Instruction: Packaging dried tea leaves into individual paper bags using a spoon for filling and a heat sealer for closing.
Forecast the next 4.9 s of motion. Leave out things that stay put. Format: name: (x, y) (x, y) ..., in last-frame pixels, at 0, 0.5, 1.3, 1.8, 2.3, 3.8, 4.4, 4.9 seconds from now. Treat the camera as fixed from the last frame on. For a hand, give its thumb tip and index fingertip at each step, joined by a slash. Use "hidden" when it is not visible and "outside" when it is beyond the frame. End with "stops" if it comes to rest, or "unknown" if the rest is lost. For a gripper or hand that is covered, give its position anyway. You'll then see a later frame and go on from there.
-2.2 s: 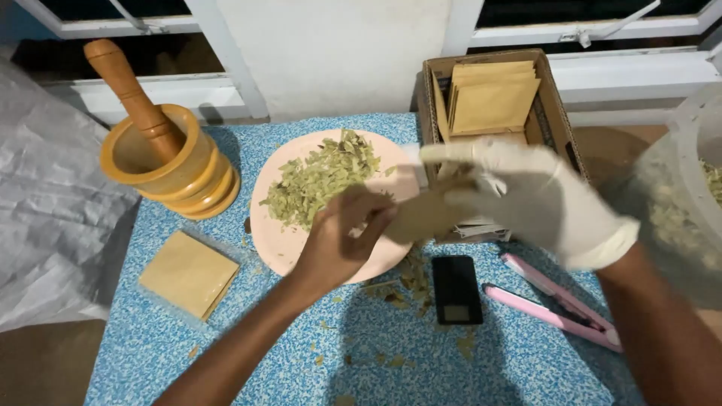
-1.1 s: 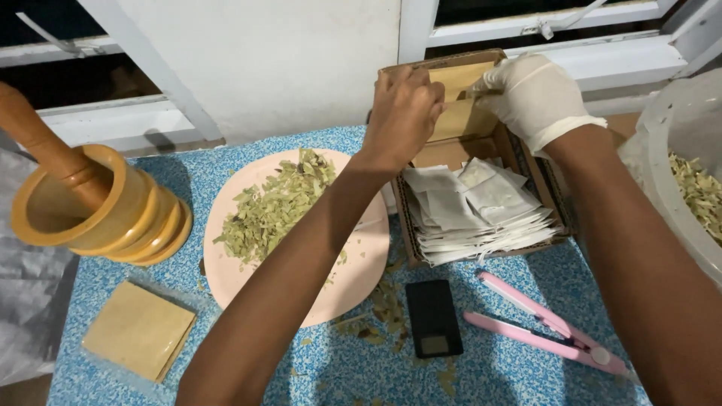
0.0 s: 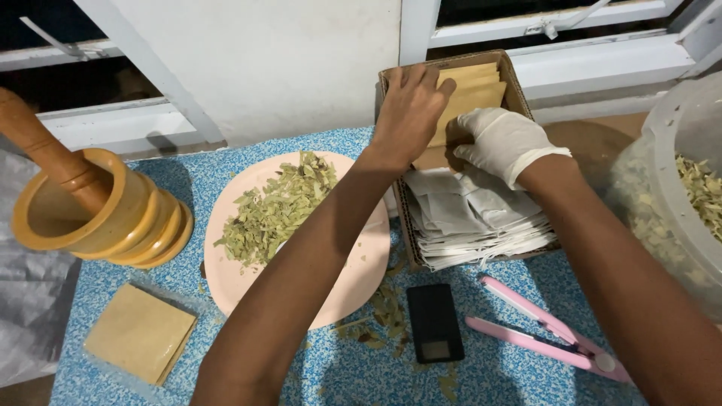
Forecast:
white tea bag: (438, 197) (438, 197) (446, 199) (446, 198) (420, 202) (359, 328) (357, 328) (363, 320)
left hand: (421, 101)/(444, 85) (418, 114)/(449, 85) (429, 184)/(422, 197) (433, 169)/(429, 181) (406, 175)/(399, 180) (330, 337)/(333, 334) (323, 334)/(334, 324) (339, 327)/(336, 320)
right hand: (463, 148)/(456, 152) (449, 163)/(452, 146) (454, 198)/(452, 188) (450, 200)/(455, 181) (412, 189)/(410, 203) (343, 330)/(340, 325) (353, 336)/(344, 328) (351, 335)/(342, 311)

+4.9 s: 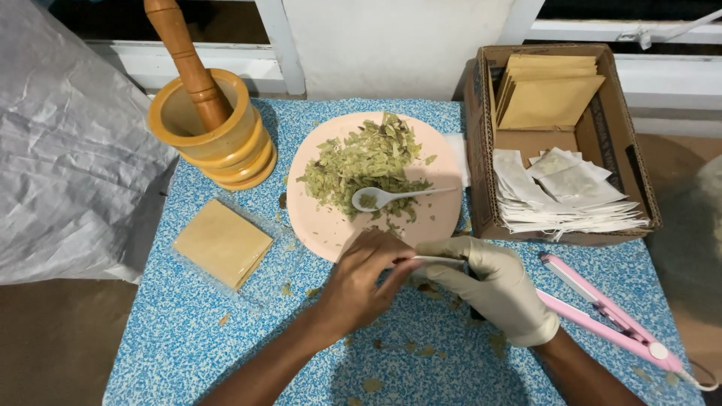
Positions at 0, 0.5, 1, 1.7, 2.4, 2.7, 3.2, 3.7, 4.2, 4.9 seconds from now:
left hand: (415, 265)/(414, 258) (423, 270)/(418, 263) (416, 264)/(419, 255) (419, 266)/(412, 262) (419, 273)/(423, 260) (427, 277)/(427, 269) (434, 282)/(418, 243) (416, 272)/(420, 266) (421, 268)/(425, 254) (423, 272)/(425, 262)
right hand: (429, 272)/(421, 251) (435, 268)/(429, 256) (432, 273)/(425, 259) (435, 263)/(430, 251) (436, 271)/(430, 254) (443, 263)/(441, 252) (437, 265)/(439, 245) (433, 272)/(433, 256) (437, 270)/(434, 252) (433, 264)/(431, 249)

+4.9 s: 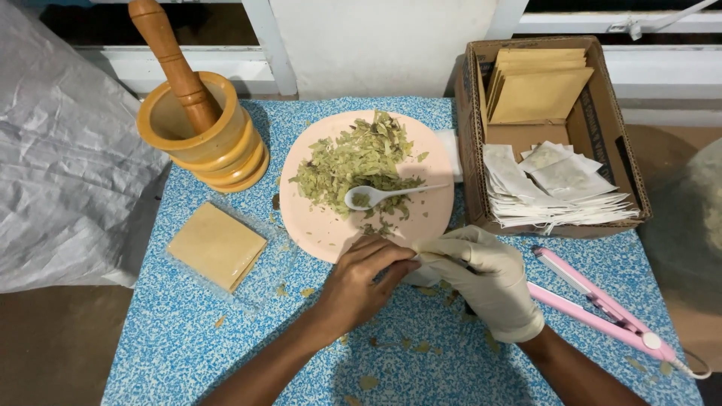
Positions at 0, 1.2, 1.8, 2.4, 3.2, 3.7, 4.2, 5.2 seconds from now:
white tea bag: (423, 271) (424, 264) (434, 259) (432, 254) (433, 258) (430, 260) (435, 263) (437, 260)
pink heat sealer: (598, 310) (598, 310) (598, 310) (583, 300) (534, 286) (464, 268) (469, 269) (471, 268)
right hand: (425, 262)/(423, 247) (428, 261)/(424, 250) (446, 265)/(445, 216) (542, 314)/(573, 251) (482, 296)/(497, 230) (420, 292)/(413, 230) (427, 290)/(441, 242) (430, 285)/(459, 264)

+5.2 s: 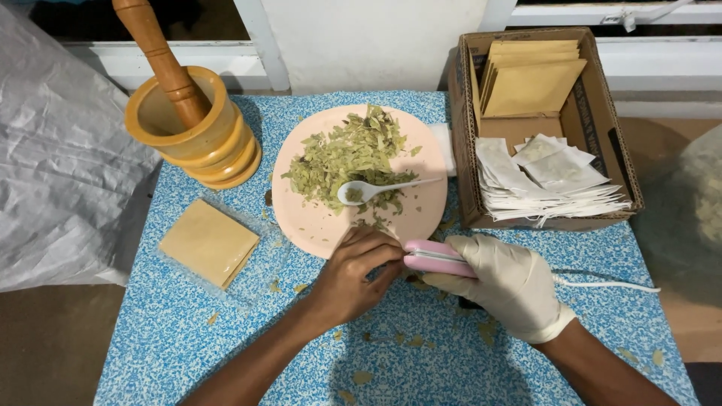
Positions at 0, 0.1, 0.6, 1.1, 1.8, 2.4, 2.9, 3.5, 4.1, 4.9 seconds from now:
right hand: (424, 279)/(453, 258) (425, 280)/(454, 256) (430, 267)/(425, 242) (425, 270)/(449, 256) (421, 272)/(446, 254) (429, 270)/(452, 254) (435, 268)/(458, 255) (434, 267)/(459, 252) (429, 268)/(472, 262) (435, 269)/(425, 246)

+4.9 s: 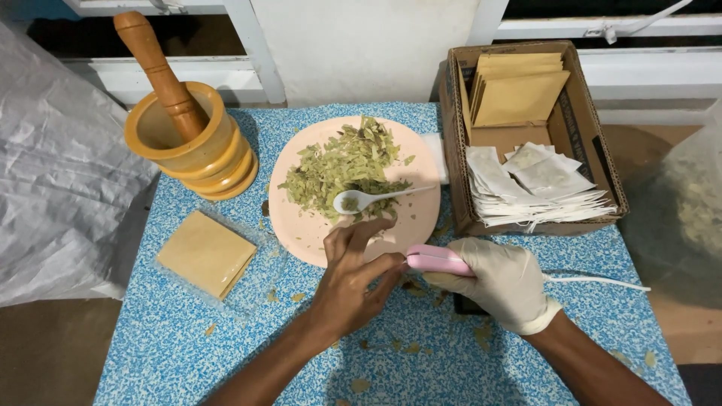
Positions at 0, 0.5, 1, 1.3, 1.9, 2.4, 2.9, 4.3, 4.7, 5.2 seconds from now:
pink heat sealer: (463, 263) (464, 263) (463, 263) (464, 263) (464, 262) (462, 264) (463, 262) (464, 262) (463, 262) (557, 285)
left hand: (402, 269)/(405, 261) (407, 270)/(404, 263) (404, 271)/(404, 261) (404, 268)/(404, 260) (402, 264)/(402, 265) (402, 265)/(402, 264) (401, 262)/(401, 264) (401, 265)/(404, 265) (403, 265)/(403, 267) (389, 255)/(389, 241)
right hand: (429, 275)/(418, 252) (431, 271)/(416, 255) (428, 273)/(420, 254) (423, 279)/(448, 262) (434, 269)/(456, 262) (429, 268)/(455, 267) (432, 269)/(460, 261) (429, 269)/(451, 262) (431, 272)/(453, 256) (515, 296)/(536, 257)

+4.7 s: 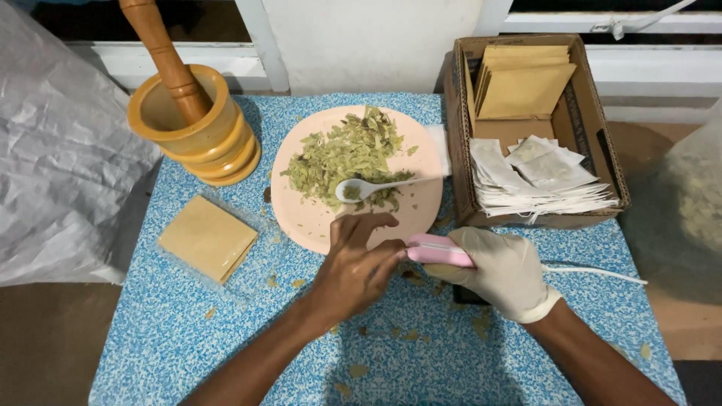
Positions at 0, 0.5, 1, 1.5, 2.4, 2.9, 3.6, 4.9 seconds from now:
white tea bag: (426, 246) (416, 238) (418, 240) (411, 227) (397, 241) (344, 169) (323, 180) (309, 172)
pink heat sealer: (464, 254) (556, 280) (558, 291) (569, 292) stops
brown paper envelope: (208, 238) (208, 238) (208, 238) (208, 238) (208, 238) (208, 238) (202, 240) (265, 272)
left hand: (404, 257)/(404, 259) (391, 246)/(391, 233) (395, 250)/(394, 235) (392, 248)/(376, 212) (387, 253)/(395, 250) (342, 182)/(344, 177) (328, 190)/(330, 186) (311, 182)/(315, 180)
right hand: (432, 264)/(454, 249) (514, 289)/(536, 252) (501, 297)/(541, 235) (399, 237)/(397, 232) (393, 257)/(399, 255) (334, 287)/(288, 274) (251, 277)/(233, 265) (302, 252)/(295, 256)

